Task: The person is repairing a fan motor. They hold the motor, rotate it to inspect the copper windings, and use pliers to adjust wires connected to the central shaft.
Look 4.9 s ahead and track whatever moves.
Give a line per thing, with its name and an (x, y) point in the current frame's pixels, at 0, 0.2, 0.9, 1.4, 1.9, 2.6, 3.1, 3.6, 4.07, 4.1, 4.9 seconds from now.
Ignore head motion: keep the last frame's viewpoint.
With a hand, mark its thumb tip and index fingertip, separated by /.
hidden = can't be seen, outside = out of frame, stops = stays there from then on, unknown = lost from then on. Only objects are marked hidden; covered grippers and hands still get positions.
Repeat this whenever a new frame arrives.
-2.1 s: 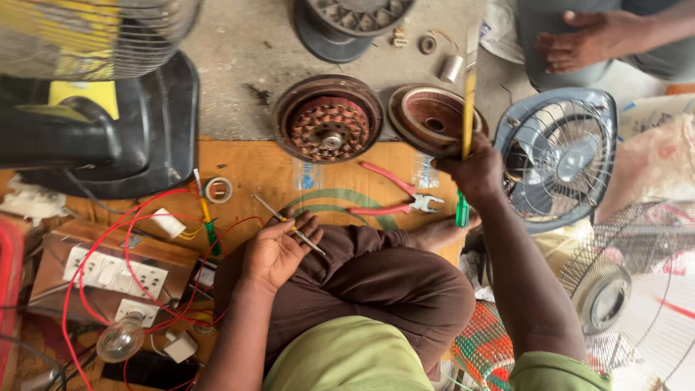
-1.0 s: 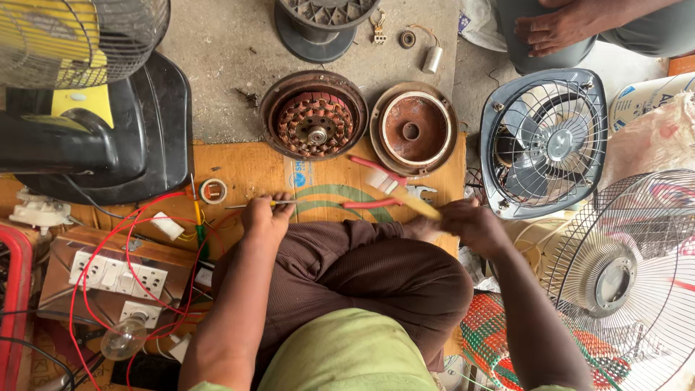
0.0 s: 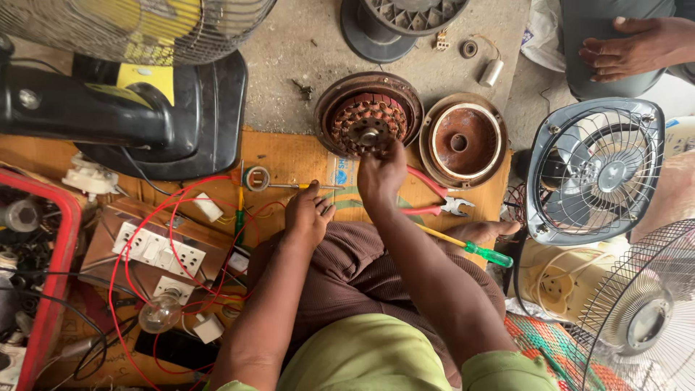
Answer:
fan motor with copper windings: (368, 116) (368, 116) (377, 119) (393, 140) (398, 161) (400, 160) (395, 157) (397, 151) (396, 147) (396, 147) (376, 151)
left hand: (314, 184)/(315, 186) (314, 182)/(317, 183) (369, 60)/(341, 37) (394, 141)/(395, 129) (401, 178)/(401, 163) (403, 173)/(403, 159) (403, 169)/(403, 155) (402, 158)/(402, 146) (398, 154)/(399, 143) (398, 154)/(400, 143) (418, 169)/(408, 150)
right hand: (371, 154)/(378, 137) (371, 186)/(363, 182) (408, 141)/(412, 137) (427, 151)/(395, 143) (435, 168)/(387, 157) (432, 163)/(382, 157) (426, 157)/(379, 156) (387, 176)/(427, 154) (409, 175)/(369, 180) (409, 175)/(370, 179) (378, 184)/(387, 174)

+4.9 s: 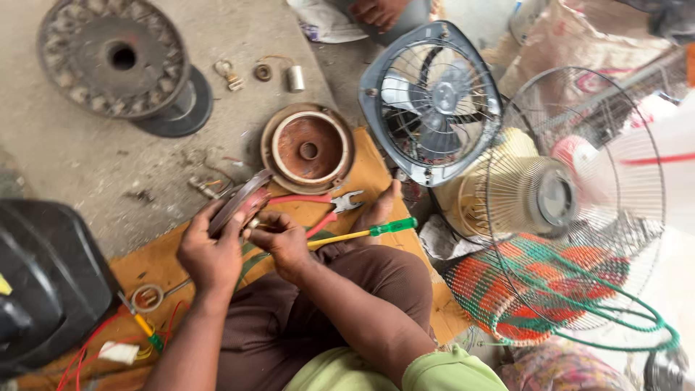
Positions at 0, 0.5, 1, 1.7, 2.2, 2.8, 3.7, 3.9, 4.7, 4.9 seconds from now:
fan motor with copper windings: (239, 204) (238, 197) (238, 194) (238, 196) (239, 189) (234, 212) (217, 239) (213, 238) (199, 219) (199, 213)
left hand: (240, 207)/(224, 197) (241, 199)/(223, 189) (240, 199)/(224, 192) (240, 201)/(224, 193) (241, 202)/(222, 191) (208, 209)/(221, 214) (183, 267)/(167, 247) (163, 270)/(157, 249) (128, 249)/(152, 231) (127, 226)/(148, 211)
right hand: (254, 230)/(259, 217) (299, 222)/(297, 197) (287, 228)/(280, 202) (274, 243)/(259, 207) (309, 198)/(302, 181) (301, 183)/(294, 174) (264, 214)/(254, 205) (259, 201)/(254, 197) (252, 180)/(231, 183) (241, 176)/(226, 173)

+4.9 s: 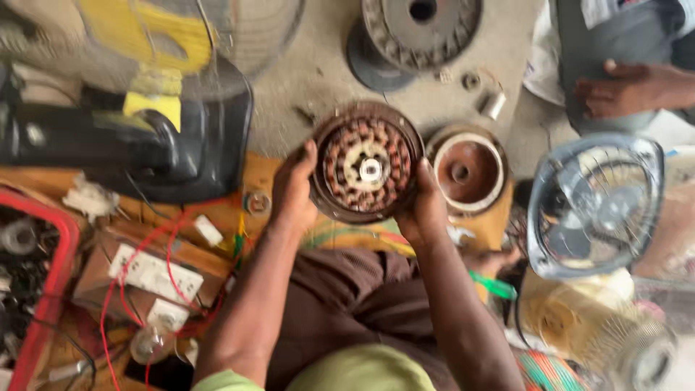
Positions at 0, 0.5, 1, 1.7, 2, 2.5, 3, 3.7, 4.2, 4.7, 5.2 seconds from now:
fan motor with copper windings: (365, 162) (358, 130) (348, 126) (354, 138) (364, 134) (512, 211) (405, 163) (368, 159) (356, 128) stops
left hand: (307, 135)/(321, 129) (304, 115)/(314, 111) (295, 112)/(307, 107) (300, 123)/(312, 120) (290, 112)/(320, 104) (277, 341)/(348, 252) (288, 121)/(337, 121) (312, 151)/(329, 141) (298, 130)/(321, 125) (298, 126)/(319, 121) (302, 124)/(322, 120)
right hand: (425, 154)/(407, 140) (412, 121)/(402, 112) (404, 118)/(394, 110) (409, 128)/(397, 121) (454, 124)/(419, 107) outside/(651, 113) (535, 147)/(468, 120) (425, 161)/(397, 146) (415, 121)/(387, 114) stops

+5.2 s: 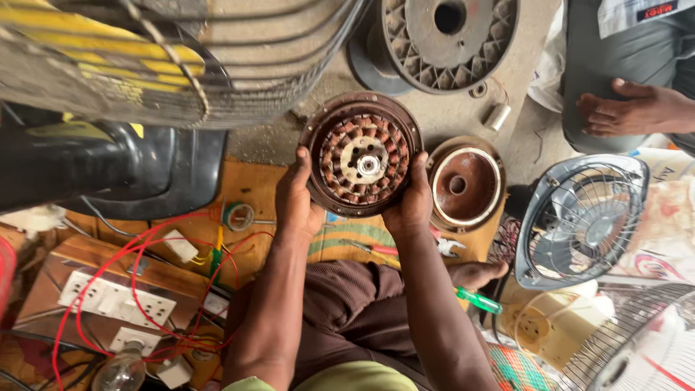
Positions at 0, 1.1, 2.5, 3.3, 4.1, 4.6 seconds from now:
right hand: (424, 158)/(396, 142) (423, 158)/(411, 144) (424, 168)/(412, 153) (429, 173)/(416, 159) stops

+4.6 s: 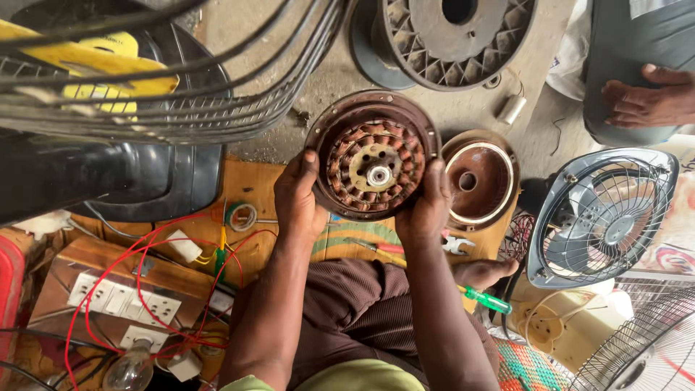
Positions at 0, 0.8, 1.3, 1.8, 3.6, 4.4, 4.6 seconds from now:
fan motor with copper windings: (372, 155) (370, 166) (463, 241) outside (588, 382) (392, 221) (404, 186)
left hand: (310, 158)/(321, 147) (309, 156)/(322, 157) (408, 254)/(383, 264) outside unknown
right hand: (436, 165)/(422, 151) (435, 168)/(420, 154) (566, 220)/(523, 202) outside outside/(577, 210) (488, 208)/(447, 190) (519, 224)/(477, 185)

